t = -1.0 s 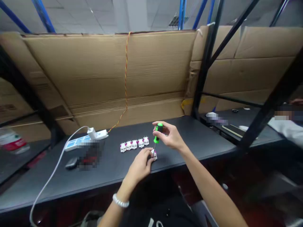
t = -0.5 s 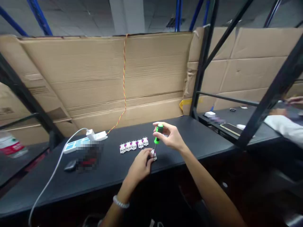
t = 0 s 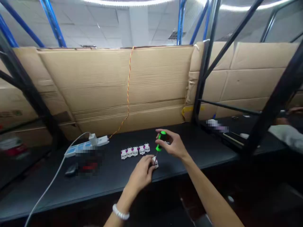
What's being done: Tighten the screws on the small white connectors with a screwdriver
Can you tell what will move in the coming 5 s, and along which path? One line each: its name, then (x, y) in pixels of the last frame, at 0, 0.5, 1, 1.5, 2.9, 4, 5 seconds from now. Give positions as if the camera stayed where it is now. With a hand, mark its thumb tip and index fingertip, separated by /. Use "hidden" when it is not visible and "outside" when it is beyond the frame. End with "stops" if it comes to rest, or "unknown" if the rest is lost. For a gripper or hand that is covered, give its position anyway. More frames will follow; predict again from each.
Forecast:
green and black screwdriver: (160, 145) (161, 145) (161, 145) (159, 146) (155, 148) stops
right hand: (155, 142)/(155, 132) (158, 141)/(157, 129) (159, 140)/(158, 129) (157, 142)/(154, 129) (156, 144)/(150, 135) (152, 144)/(148, 135) (154, 144)/(148, 134)

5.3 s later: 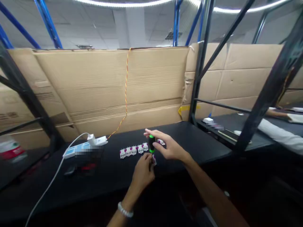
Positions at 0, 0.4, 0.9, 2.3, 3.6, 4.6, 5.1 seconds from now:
green and black screwdriver: (152, 148) (152, 147) (153, 147) (153, 147) (152, 147) (176, 146) (188, 143)
left hand: (151, 164)/(154, 164) (151, 164)/(155, 163) (151, 164)/(154, 164) (151, 164)/(154, 163) (151, 164)/(155, 163) (150, 160)/(154, 160) (157, 145)/(160, 145)
right hand: (152, 144)/(143, 131) (153, 142)/(145, 129) (150, 144)/(146, 133) (150, 143)/(146, 133) (151, 143)/(146, 135) (179, 136)/(177, 128) (190, 134)/(188, 125)

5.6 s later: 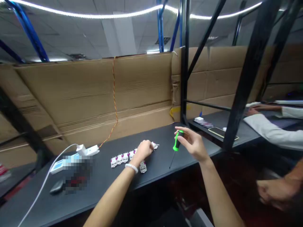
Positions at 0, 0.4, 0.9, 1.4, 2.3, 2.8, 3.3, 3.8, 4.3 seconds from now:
green and black screwdriver: (176, 146) (177, 147) (177, 148) (177, 148) (176, 149) (173, 151) (172, 152) (169, 154) (155, 157)
right hand: (177, 137)/(175, 130) (177, 138)/(174, 130) (176, 139)/(173, 132) (177, 139)/(174, 132) (176, 141)/(173, 134) (173, 143)/(170, 135) (171, 144)/(168, 136) (168, 145)/(164, 138) (156, 148)/(153, 140)

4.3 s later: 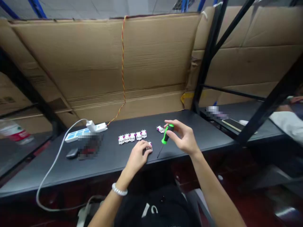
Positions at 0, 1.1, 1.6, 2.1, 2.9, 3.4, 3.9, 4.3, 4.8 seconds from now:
green and black screwdriver: (165, 139) (157, 135) (151, 135) stops
right hand: (167, 131)/(164, 123) (159, 130)/(157, 116) (151, 128)/(145, 120) (149, 130)/(145, 119) (149, 132)/(145, 119) (149, 130)/(144, 118) (149, 130)/(146, 120) (148, 131)/(146, 120) (152, 130)/(145, 118)

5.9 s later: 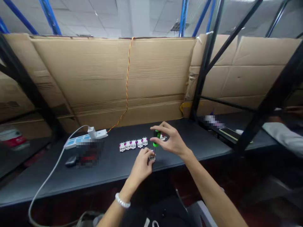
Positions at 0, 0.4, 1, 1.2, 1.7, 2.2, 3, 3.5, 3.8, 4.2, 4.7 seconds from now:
green and black screwdriver: (156, 143) (155, 142) (154, 144) (155, 142) (159, 141) (185, 136) (197, 135) (197, 138) (198, 139) (194, 141) (180, 154)
small white and magenta connector: (152, 156) (152, 156) (153, 156) (152, 156) (152, 156) (155, 144) hidden hidden hidden hidden hidden
small white and magenta connector: (163, 137) (163, 137) (163, 137) (163, 137) (163, 137) (163, 137) (162, 144) (152, 152) stops
left hand: (151, 160)/(155, 159) (152, 160)/(155, 159) (152, 160)/(156, 157) (151, 160)/(156, 157) (152, 160)/(156, 157) (153, 147)/(158, 143) (162, 147)/(163, 145) (161, 138)/(165, 138) (162, 137)/(166, 138) (159, 137)/(161, 138) (152, 138)/(155, 140)
right hand: (152, 139)/(149, 129) (153, 138)/(150, 126) (156, 138)/(148, 128) (152, 138)/(149, 130) (155, 137)/(155, 129) (187, 129)/(190, 123) (200, 128)/(203, 121) (199, 132)/(202, 125) (201, 133)/(205, 126) (196, 135)/(198, 128) (172, 140)/(166, 139)

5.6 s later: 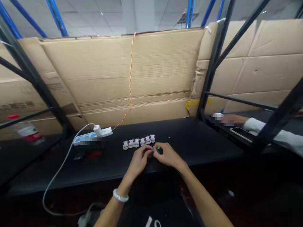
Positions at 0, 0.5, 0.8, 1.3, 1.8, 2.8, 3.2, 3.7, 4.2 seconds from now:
green and black screwdriver: (160, 150) (171, 163) (172, 163) (174, 161) (166, 154) stops
left hand: (151, 151)/(154, 152) (152, 152)/(153, 154) (151, 152)/(155, 154) (152, 150)/(155, 153) (153, 154)/(155, 158) stops
right hand: (155, 151)/(155, 155) (156, 152)/(158, 156) (155, 151)/(158, 155) (159, 149)/(156, 146) (158, 154)/(153, 151) (157, 155)/(156, 157) stops

